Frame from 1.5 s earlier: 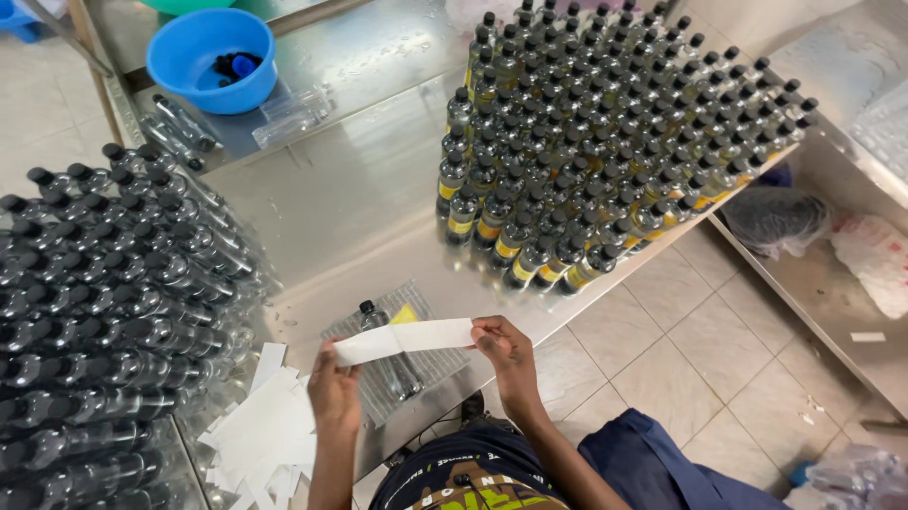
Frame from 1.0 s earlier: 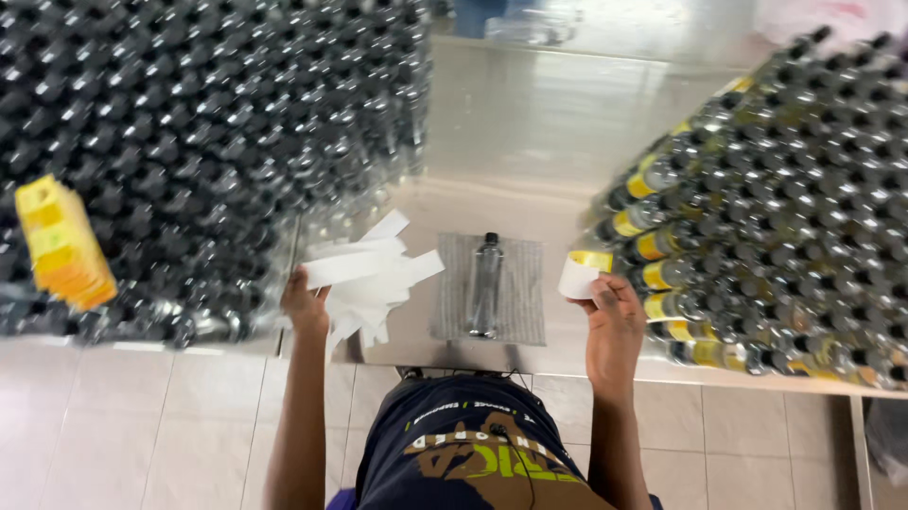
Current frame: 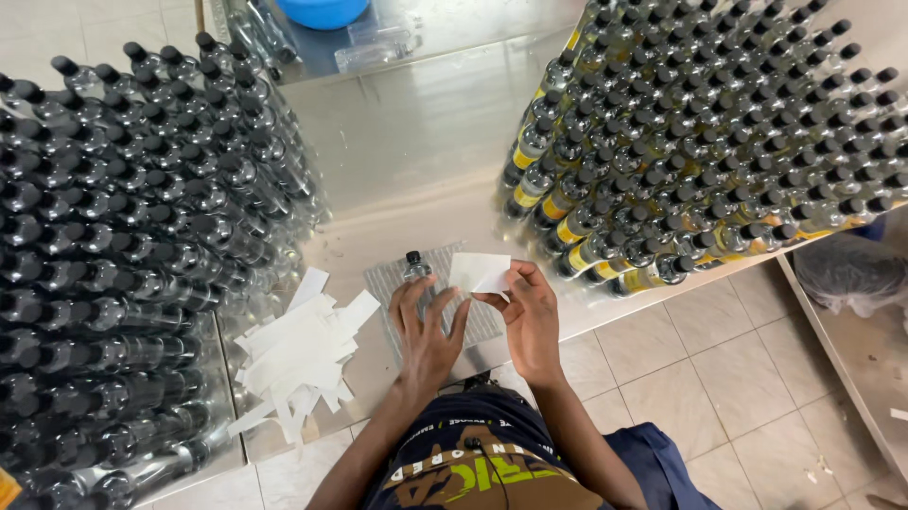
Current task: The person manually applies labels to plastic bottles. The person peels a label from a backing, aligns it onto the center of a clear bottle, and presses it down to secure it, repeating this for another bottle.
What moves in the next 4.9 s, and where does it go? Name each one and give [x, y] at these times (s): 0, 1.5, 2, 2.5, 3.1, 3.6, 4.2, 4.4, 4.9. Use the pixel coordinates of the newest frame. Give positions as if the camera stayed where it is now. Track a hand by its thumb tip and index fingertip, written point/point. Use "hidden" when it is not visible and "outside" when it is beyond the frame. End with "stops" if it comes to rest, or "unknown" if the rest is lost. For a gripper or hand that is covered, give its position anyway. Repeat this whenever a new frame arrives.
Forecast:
yellow adhesive label: [478, 272] [427, 309] stops
left hand: [467, 300]/[453, 287] [420, 317]/[415, 319] [420, 305]/[414, 315] stops
right hand: [511, 274]/[502, 267] [441, 302]/[447, 300] stops

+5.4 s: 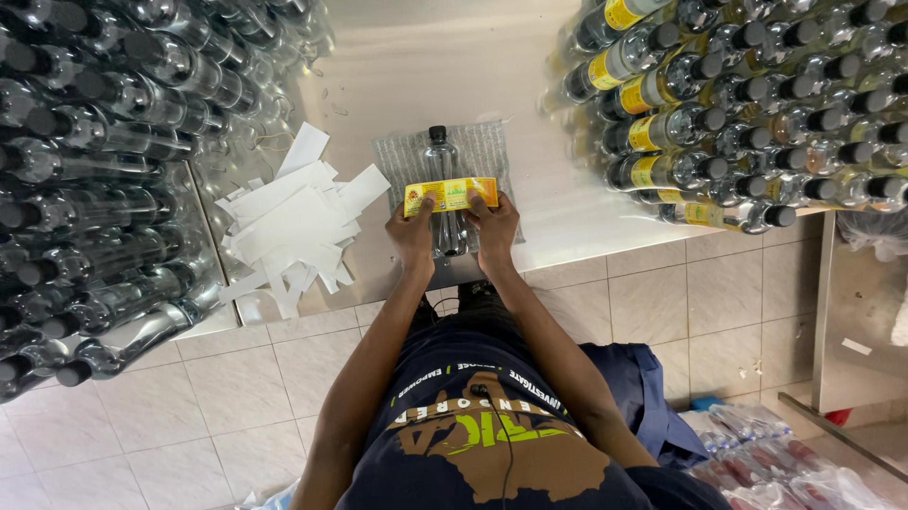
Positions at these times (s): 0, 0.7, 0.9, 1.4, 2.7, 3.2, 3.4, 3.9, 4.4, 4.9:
clear plastic bottle with black cap: [445, 191] [445, 191] [445, 191] [445, 191] [461, 180] [419, 293] [430, 319] [450, 314] [448, 294] [452, 297]
yellow adhesive label: [451, 195] [445, 196] [446, 196] [449, 197] [456, 201] [443, 305] [462, 336] [478, 308] [461, 293] [463, 293]
left hand: [435, 191]/[432, 200] [446, 195]/[424, 197] [449, 206]/[424, 200] [451, 209]/[411, 198] [450, 240]/[399, 176] [369, 200]/[404, 121] [420, 208]/[448, 158] [467, 201]/[483, 176] [427, 171]/[476, 184] [450, 199]/[473, 164]
right hand: [467, 188]/[471, 193] [453, 197]/[470, 196] [454, 199]/[471, 196] [464, 205]/[487, 193] [448, 255]/[474, 185] [476, 348]/[415, 316] [486, 334]/[442, 313] [487, 192]/[445, 187] [452, 204]/[428, 178] [467, 197]/[432, 197]

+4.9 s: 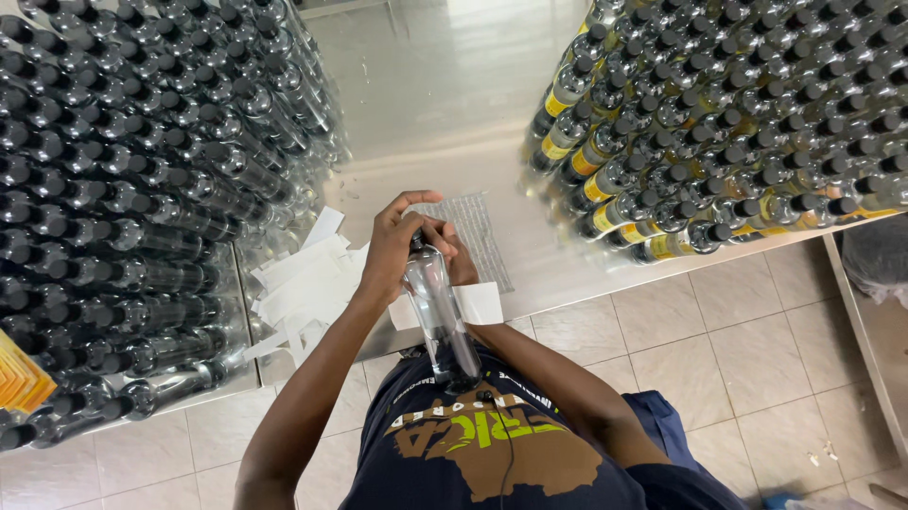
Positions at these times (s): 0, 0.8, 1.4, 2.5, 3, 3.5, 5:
clear plastic bottle with black cap: [440, 312] [450, 296] [455, 301] [446, 314] [450, 313] [448, 311] [452, 306]
yellow adhesive label: [448, 306] [458, 296] [460, 304] [443, 320] [443, 317] [439, 319] [430, 320]
left hand: [427, 220]/[444, 196] [440, 192]/[451, 168] [449, 212]/[464, 193] [445, 234]/[463, 237] [448, 229]/[464, 234] [444, 230]/[460, 235] [452, 226]/[465, 232]
right hand: [447, 231]/[420, 233] [463, 241]/[462, 217] [452, 252]/[467, 223] [450, 244]/[440, 238] [450, 262]/[455, 251] [462, 261]/[465, 247] [463, 239]/[474, 204]

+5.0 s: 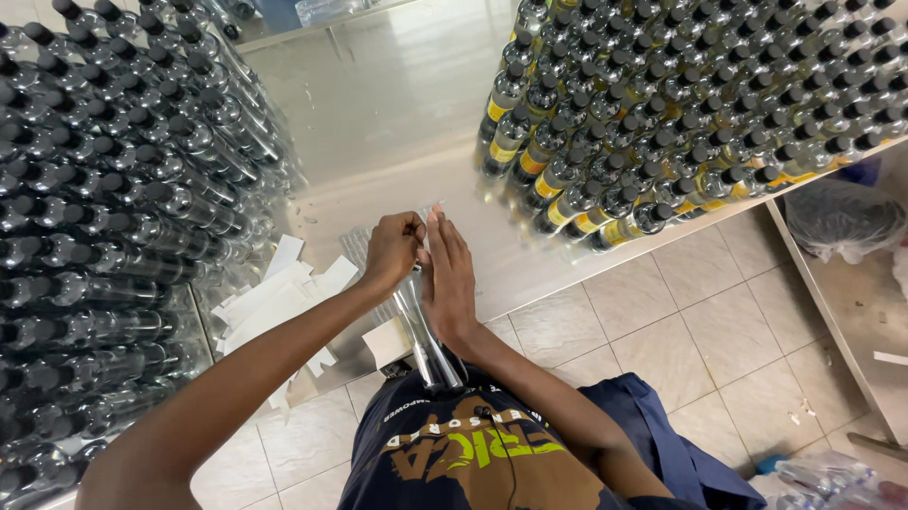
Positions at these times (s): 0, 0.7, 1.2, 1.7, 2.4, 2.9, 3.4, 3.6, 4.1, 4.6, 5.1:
clear plastic bottle with black cap: [421, 319] [428, 317] [424, 321] [406, 293] [378, 266] [343, 303] [337, 309] [343, 305] [343, 294] stops
yellow adhesive label: [402, 336] [421, 325] [402, 336] [399, 311] [376, 266] [340, 309] [346, 312] [354, 307] [361, 308] [361, 305] [359, 301]
left hand: [413, 241]/[426, 245] [413, 241]/[423, 242] [408, 238]/[423, 245] [376, 226]/[384, 220] [306, 222]/[343, 217] [268, 263]/[312, 231] [274, 265]/[317, 238] [282, 261]/[327, 239] [287, 265]/[306, 254] [289, 257]/[310, 254] [269, 263]/[313, 260]
right hand: [423, 251]/[429, 217] [477, 242]/[466, 222] [427, 262]/[404, 232] [423, 351]/[425, 329] [419, 295]/[370, 315] [384, 317]/[343, 359] [361, 342]/[355, 372] [357, 349]/[356, 364] [352, 353]/[358, 336] [356, 355]/[378, 305] [362, 344]/[383, 294]

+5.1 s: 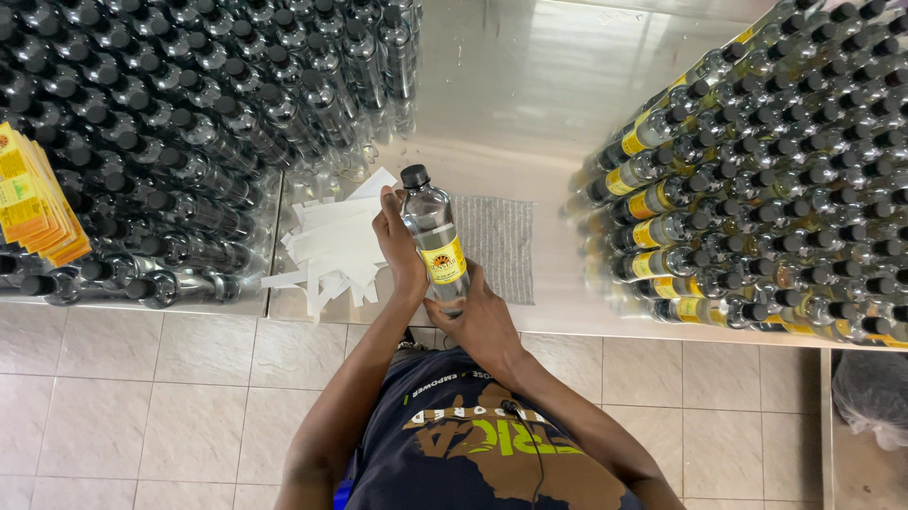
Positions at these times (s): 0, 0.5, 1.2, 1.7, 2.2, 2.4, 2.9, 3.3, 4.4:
clear plastic bottle with black cap: [437, 244] [450, 227] [486, 234] [497, 236] [502, 239] [503, 239] [512, 255] [604, 242] [630, 207]
yellow adhesive label: [443, 261] [455, 244] [485, 237] [495, 241] [500, 244] [502, 244] [507, 269] [584, 248] [616, 212]
left hand: [385, 189]/[419, 205] [409, 200]/[428, 185] [490, 239]/[460, 183] [489, 241]/[465, 187] [490, 273]/[470, 199] [489, 285]/[476, 201] [505, 297]/[498, 238] [500, 287]/[492, 252] outside
right hand: [427, 300]/[463, 264] [428, 296]/[465, 254] [478, 299]/[476, 288] [478, 297]/[473, 284] [488, 294]/[473, 278] [492, 291]/[473, 274] [485, 299]/[500, 271] [554, 247]/[590, 249] [344, 156]/[367, 113]

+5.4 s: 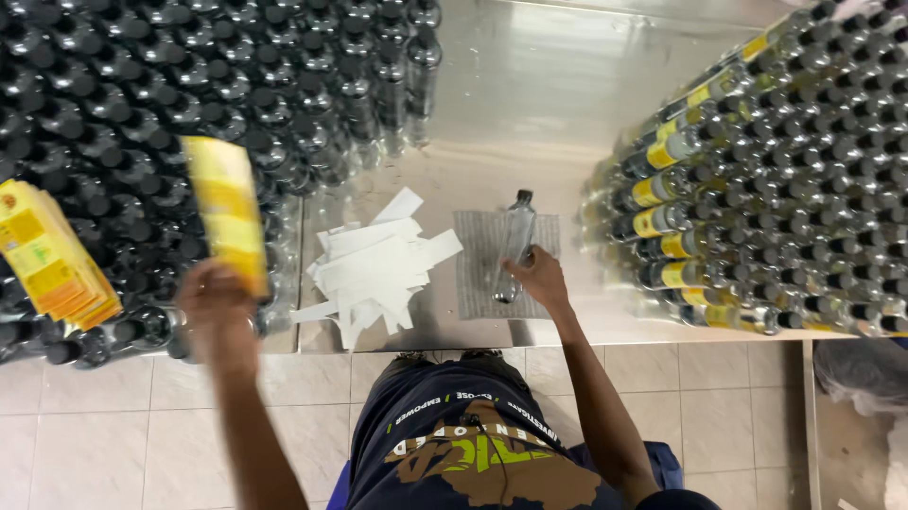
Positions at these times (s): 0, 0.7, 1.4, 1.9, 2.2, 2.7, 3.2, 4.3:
clear plastic bottle with black cap: [515, 248] [533, 262] stops
yellow adhesive label: [227, 213] [504, 257] [569, 281] [579, 296] [570, 272] [564, 270] [603, 258] [593, 271]
left hand: [214, 272]/[211, 266] [504, 294]/[514, 293] [563, 256]/[554, 245] [553, 253]/[552, 246] [549, 259]/[549, 260] [545, 251]/[549, 257] [583, 296]/[570, 263] [575, 257]/[568, 244]
right hand: [494, 263]/[521, 262] [535, 252]/[529, 252] [584, 260]/[588, 237] [594, 274]/[601, 242] [567, 280]/[585, 244] [567, 279]/[575, 237] [633, 245]/[644, 235] [589, 279]/[605, 246]

